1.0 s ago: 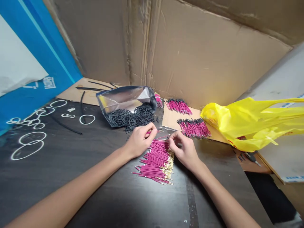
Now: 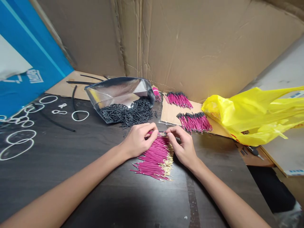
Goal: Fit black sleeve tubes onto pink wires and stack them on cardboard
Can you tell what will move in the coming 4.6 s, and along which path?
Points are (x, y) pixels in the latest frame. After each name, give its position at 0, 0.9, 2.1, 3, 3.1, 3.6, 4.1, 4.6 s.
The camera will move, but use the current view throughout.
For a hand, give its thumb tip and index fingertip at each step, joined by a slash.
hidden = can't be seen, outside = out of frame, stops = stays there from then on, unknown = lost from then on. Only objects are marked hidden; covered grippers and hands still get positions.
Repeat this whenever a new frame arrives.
small bunch of pink wires: (150, 134) (151, 134) (154, 136) (156, 137) (156, 137) (154, 138) (156, 137) (145, 127)
left hand: (157, 131)/(155, 137) (158, 133)/(156, 138) (161, 134)/(159, 142) (161, 136)/(158, 143) (162, 136)/(159, 143) (161, 136)/(158, 143) (163, 136)/(162, 141) (153, 124)/(153, 129)
right hand: (169, 134)/(166, 135) (168, 136)/(166, 134) (167, 136)/(164, 135) (168, 137)/(166, 137) (168, 137)/(166, 136) (167, 137)/(166, 137) (170, 135)/(166, 136) (166, 129)/(164, 128)

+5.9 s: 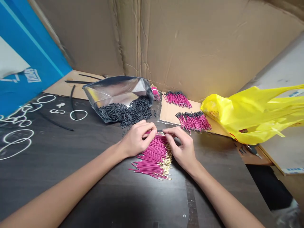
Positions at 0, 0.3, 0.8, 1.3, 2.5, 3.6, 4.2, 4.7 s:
small bunch of pink wires: (148, 134) (149, 134) (151, 135) (155, 136) (189, 119) hidden hidden hidden
left hand: (157, 131)/(154, 138) (158, 133)/(155, 138) (159, 134)/(157, 140) (162, 134)/(162, 141) (159, 130)/(163, 131) (154, 130)/(160, 134) (144, 126)/(144, 125) (143, 124)/(141, 120)
right hand: (168, 135)/(163, 134) (168, 137)/(164, 130) (166, 137)/(166, 129) (169, 135)/(166, 133) (189, 118)/(186, 117) (172, 130)/(168, 128) (170, 131)/(168, 133) (171, 132)/(168, 133)

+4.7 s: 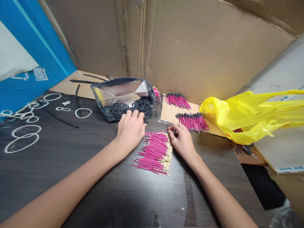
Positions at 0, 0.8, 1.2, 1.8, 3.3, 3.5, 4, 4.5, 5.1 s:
small bunch of pink wires: hidden hidden hidden hidden (155, 138) (155, 133) stops
handful of black sleeve tubes: (136, 115) (147, 123) (155, 130) (157, 130) (162, 129) stops
left hand: (145, 123)/(142, 119) (149, 122)/(151, 122) (156, 128)/(160, 128) (153, 128)/(156, 128) (160, 137)/(157, 141) (160, 133)/(157, 136) (158, 132)/(158, 134) (157, 131)/(159, 132) (160, 133)/(161, 133)
right hand: (170, 131)/(168, 132) (166, 134)/(164, 136) (163, 139)/(158, 141) (160, 133)/(159, 128) (167, 130)/(166, 133) (168, 131)/(166, 133) (168, 133)/(165, 134) (168, 132)/(165, 133) (166, 133)/(163, 134)

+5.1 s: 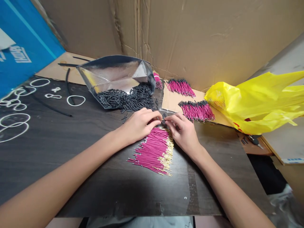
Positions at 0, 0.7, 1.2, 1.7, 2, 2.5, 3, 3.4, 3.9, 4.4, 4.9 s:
left hand: (160, 122)/(162, 122) (162, 125)/(165, 125) (159, 120)/(165, 118) (158, 121)/(165, 116) (158, 121)/(167, 115) (158, 120)/(168, 111) (157, 117)/(164, 109) (157, 118)/(164, 110) (158, 121)/(166, 112) (158, 117)/(165, 110) (157, 117)/(164, 110)
right hand: (168, 123)/(164, 123) (165, 126)/(163, 126) (167, 122)/(168, 120) (169, 121)/(167, 118) (169, 122)/(166, 118) (171, 118)/(170, 117) (170, 121)/(169, 125) (170, 120)/(169, 124) (168, 122)/(168, 121) (172, 122)/(167, 115) (172, 122)/(167, 118)

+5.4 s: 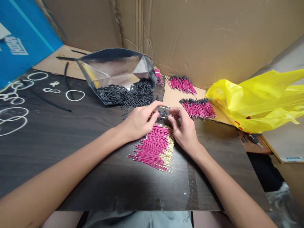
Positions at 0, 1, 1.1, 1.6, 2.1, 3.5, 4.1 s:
small bunch of pink wires: (152, 115) (152, 117) (152, 117) (152, 117) (150, 115) (156, 115) (160, 117)
left hand: (158, 115)/(165, 107) (161, 117)/(168, 110) (161, 117)/(168, 109) (162, 116)/(167, 109) (160, 112)/(162, 107) (165, 108)/(162, 98) (165, 107)/(157, 93)
right hand: (171, 118)/(169, 113) (170, 118)/(173, 112) (170, 118)/(173, 112) (169, 117)/(170, 119) (167, 120)/(164, 110) (158, 121)/(158, 123) (161, 118)/(161, 122)

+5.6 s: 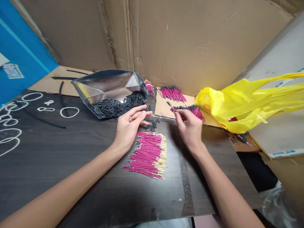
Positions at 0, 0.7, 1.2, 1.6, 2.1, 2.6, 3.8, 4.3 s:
small bunch of pink wires: (175, 111) (192, 114) hidden hidden hidden hidden hidden hidden
left hand: (149, 112)/(148, 106) (150, 120)/(151, 119) (150, 121)/(152, 121) (150, 121)/(151, 121) (151, 122)/(152, 123) (151, 122)/(153, 124) (158, 127)/(162, 126) (184, 125)/(182, 118)
right hand: (178, 115)/(174, 114) (190, 114)/(189, 114) (187, 127)/(186, 119) (186, 127)/(190, 126) (186, 126)/(187, 129) (188, 120)/(188, 124) (198, 113)/(197, 115) unknown

